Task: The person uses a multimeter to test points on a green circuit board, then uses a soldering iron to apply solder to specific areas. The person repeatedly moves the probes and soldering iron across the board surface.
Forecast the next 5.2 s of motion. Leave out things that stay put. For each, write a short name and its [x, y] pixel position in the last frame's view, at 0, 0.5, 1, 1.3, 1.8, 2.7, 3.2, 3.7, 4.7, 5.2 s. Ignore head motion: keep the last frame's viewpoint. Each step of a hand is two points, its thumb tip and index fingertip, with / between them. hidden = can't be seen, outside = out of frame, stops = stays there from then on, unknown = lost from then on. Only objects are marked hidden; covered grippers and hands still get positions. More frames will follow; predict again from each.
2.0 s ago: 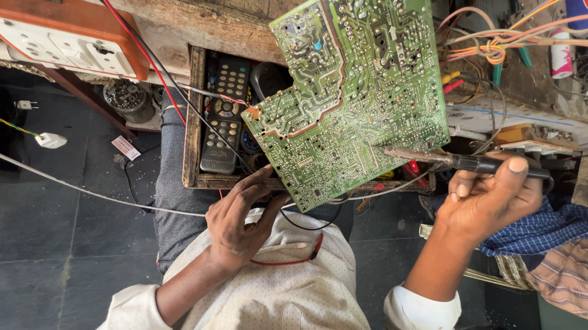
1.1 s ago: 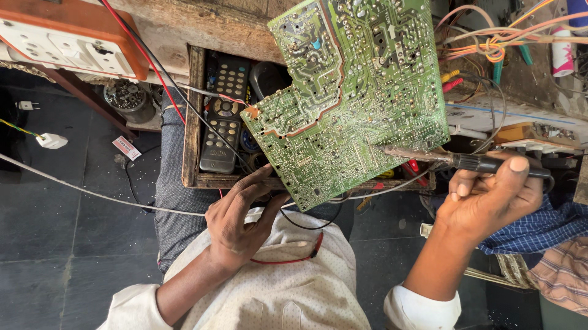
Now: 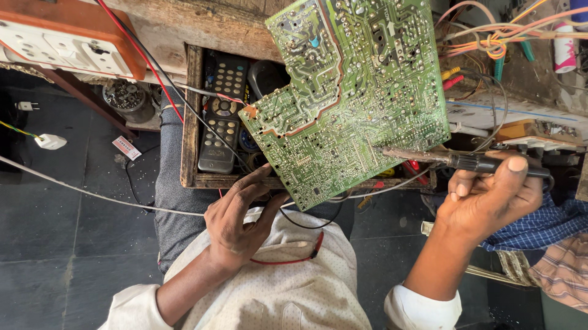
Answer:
soldering iron with black handle: [464, 161] [476, 164] [521, 144] [523, 139] [470, 170] [465, 163] stops
right hand: [518, 163]/[483, 169] [533, 172]/[493, 180] [540, 160]/[523, 151] [559, 160]/[534, 152] [531, 170]/[492, 176] [522, 163]/[488, 168] [522, 163]/[486, 170] stops

